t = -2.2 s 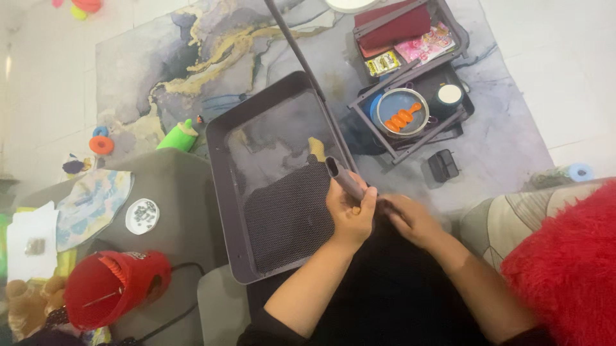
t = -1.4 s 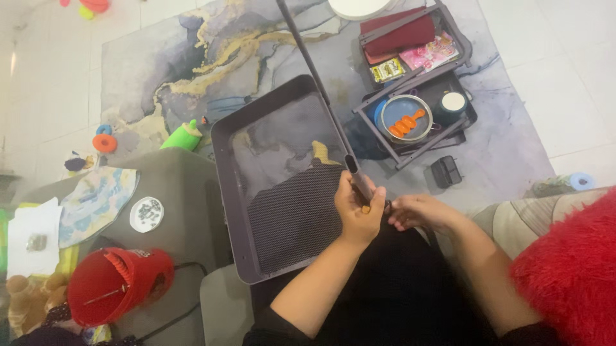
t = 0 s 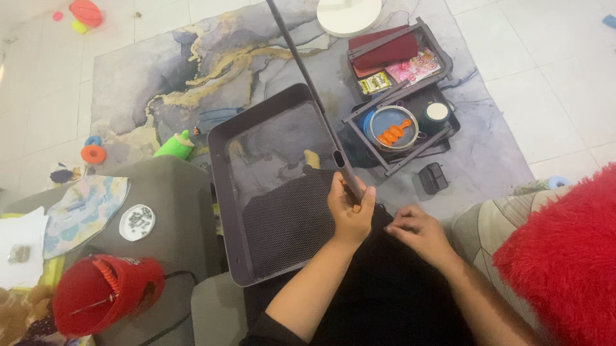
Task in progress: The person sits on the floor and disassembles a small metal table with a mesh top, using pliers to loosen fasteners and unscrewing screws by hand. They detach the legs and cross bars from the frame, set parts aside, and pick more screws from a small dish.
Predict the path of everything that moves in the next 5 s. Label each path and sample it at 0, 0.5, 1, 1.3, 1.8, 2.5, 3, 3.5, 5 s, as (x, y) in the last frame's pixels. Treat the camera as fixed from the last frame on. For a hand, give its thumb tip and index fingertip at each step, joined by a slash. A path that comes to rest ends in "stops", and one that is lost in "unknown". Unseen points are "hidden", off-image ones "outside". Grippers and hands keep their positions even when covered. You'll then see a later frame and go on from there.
black hex key: hidden (373, 190) (378, 207) (376, 200) (374, 190) (392, 222) (380, 198) hidden (398, 219)
right hand: (392, 232)/(391, 227) (376, 187)/(373, 187) (386, 208)/(381, 209) (389, 229)/(393, 220) (376, 186)/(371, 180) (393, 231)/(393, 220) (380, 194)/(379, 190) (389, 201)/(382, 201) (391, 232)/(395, 217)

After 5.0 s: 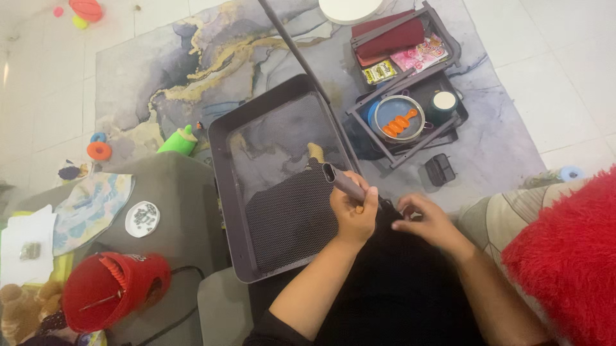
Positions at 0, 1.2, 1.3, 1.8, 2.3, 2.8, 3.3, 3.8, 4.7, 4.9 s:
gray U-shaped metal leg frame: (338, 130) (342, 134) (342, 134) (343, 137) (351, 139) (350, 142) (340, 143) (332, 156) (408, 143) (401, 121)
orange-handled pliers: (358, 210) (361, 213) (360, 212) (354, 204) (349, 196) (345, 190) hidden hidden (341, 196) (341, 197)
black hex key: (400, 213) (390, 208) (387, 202) (399, 208) (413, 215) (413, 213) (399, 205) (386, 198) (487, 109) (474, 104)
left hand: (374, 189)/(363, 191) (378, 193)/(364, 191) (377, 193)/(362, 191) (367, 189)/(358, 187) (366, 183)/(354, 174) (361, 178)/(345, 166) (358, 177)/(342, 166) (352, 172)/(339, 165) (329, 167)/(325, 162) (328, 174)/(323, 169)
right hand: (393, 227)/(398, 212) (392, 216)/(398, 211) (387, 204)/(393, 201) (373, 196)/(364, 194) (400, 239)/(414, 230) (399, 237)/(415, 229) (408, 209)/(418, 203) (372, 225)/(383, 211) (466, 109)/(475, 118) (458, 101)/(462, 109)

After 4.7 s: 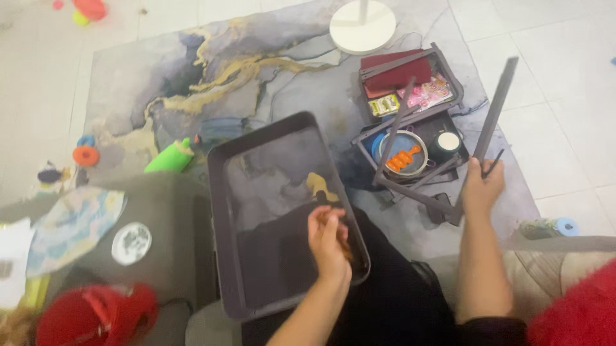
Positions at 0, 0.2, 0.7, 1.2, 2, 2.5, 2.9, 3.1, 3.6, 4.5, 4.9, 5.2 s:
gray U-shaped metal leg frame: (416, 195) (406, 165) (387, 141) (381, 148) (364, 202) stops
orange-handled pliers: (345, 248) (343, 247) (319, 238) (339, 244) (345, 240) (288, 229) (289, 230) (287, 230) (284, 235) hidden hidden hidden
black hex key: (494, 163) (477, 152) (446, 159) (417, 165) (343, 180) (339, 213) (329, 227) (327, 231) (326, 185) (130, 218) (123, 229) (117, 220)
small silver screw: hidden hidden hidden hidden hidden hidden (318, 239) (318, 241) (326, 210) (133, 240) hidden hidden
left hand: (333, 216)/(329, 208) (331, 220)/(326, 213) (324, 238)/(320, 228) (328, 222)/(322, 217) (326, 210)/(321, 206) (259, 201)/(259, 193) (257, 204)/(258, 197) (256, 206)/(259, 197) (250, 209)/(253, 202) (199, 257)/(210, 253) (190, 266)/(201, 261) (196, 255)/(207, 250)
right hand: (472, 160)/(481, 170) (461, 146)/(465, 155) (442, 147)/(443, 154) (429, 158)/(433, 160) (344, 196)/(341, 194) (332, 231)/(341, 224) (323, 245)/(323, 231) (322, 245)/(322, 234) (325, 203)/(332, 201) (138, 236)/(136, 229) (136, 243)/(133, 235) (122, 231)/(124, 227)

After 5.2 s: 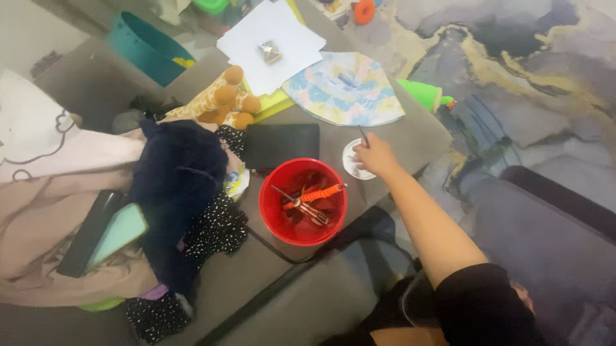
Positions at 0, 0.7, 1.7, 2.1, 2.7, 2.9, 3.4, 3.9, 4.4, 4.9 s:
gray mesh-bottom metal tray: (534, 264) (534, 264) (503, 297) (583, 288) (594, 210) (584, 224) (564, 217) (587, 196) (564, 203) outside
orange-handled pliers: hidden (512, 315) outside outside outside outside outside outside outside outside
left hand: (389, 241)/(402, 250) (508, 289)/(524, 292) (440, 290)/(440, 280) (507, 280)/(492, 253) outside (579, 177)/(559, 162) (518, 169)/(497, 158) (548, 147)/(528, 138) (516, 167)/(497, 154) (528, 143)/(516, 138)
right hand: (359, 149)/(362, 148) (555, 327)/(571, 314) outside outside outside outside outside outside outside outside

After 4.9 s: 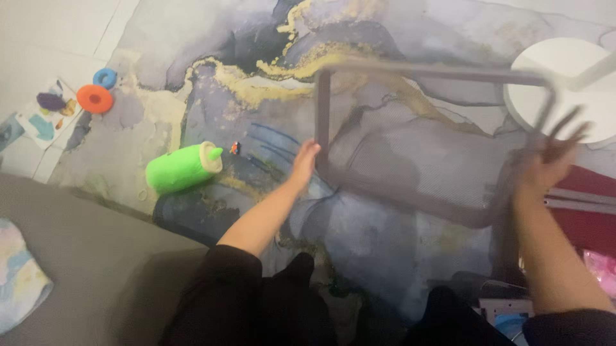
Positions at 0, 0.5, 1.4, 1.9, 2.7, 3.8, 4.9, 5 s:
gray mesh-bottom metal tray: (428, 142) (406, 179) (390, 186) (387, 183) (382, 187) (432, 196) (406, 193) (393, 193)
gray U-shaped metal leg frame: (486, 323) (486, 323) (486, 323) (486, 323) (486, 323) outside (552, 292) (537, 277)
orange-handled pliers: (563, 137) (525, 167) (466, 177) (478, 199) (473, 211) stops
left hand: (317, 146)/(314, 139) (300, 141)/(321, 146) (328, 192)/(311, 173) (314, 193)/(309, 182) (325, 182)/(309, 160) (529, 306)/(542, 293) (417, 238)/(417, 216) (363, 240)/(366, 225)
right hand: (532, 147)/(575, 129) (508, 160)/(517, 153) (462, 186)/(475, 189) (473, 206)/(493, 199) (550, 229)/(555, 220) outside outside outside

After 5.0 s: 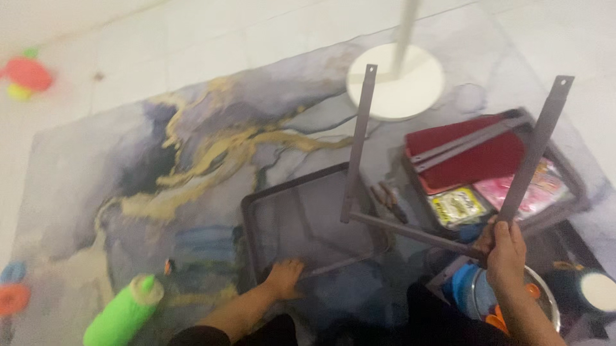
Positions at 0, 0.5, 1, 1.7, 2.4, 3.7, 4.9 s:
gray mesh-bottom metal tray: (313, 226) (307, 218) (318, 191) (297, 192) (289, 205) (288, 230) (295, 230)
gray U-shaped metal leg frame: (416, 235) (365, 234) (306, 220) (295, 215) (291, 226) (290, 256) (293, 254)
left hand: (304, 281)/(303, 266) (267, 265)/(268, 257) (238, 210)/(235, 205) (219, 210)/(216, 201) (217, 222)/(212, 219) (212, 250)/(207, 243) (213, 249)/(207, 241)
right hand: (501, 222)/(492, 226) (447, 196)/(439, 203) (372, 152)/(366, 164) (337, 169)/(345, 153) (346, 182)/(340, 164) (352, 218)/(342, 189) (360, 214)/(351, 188)

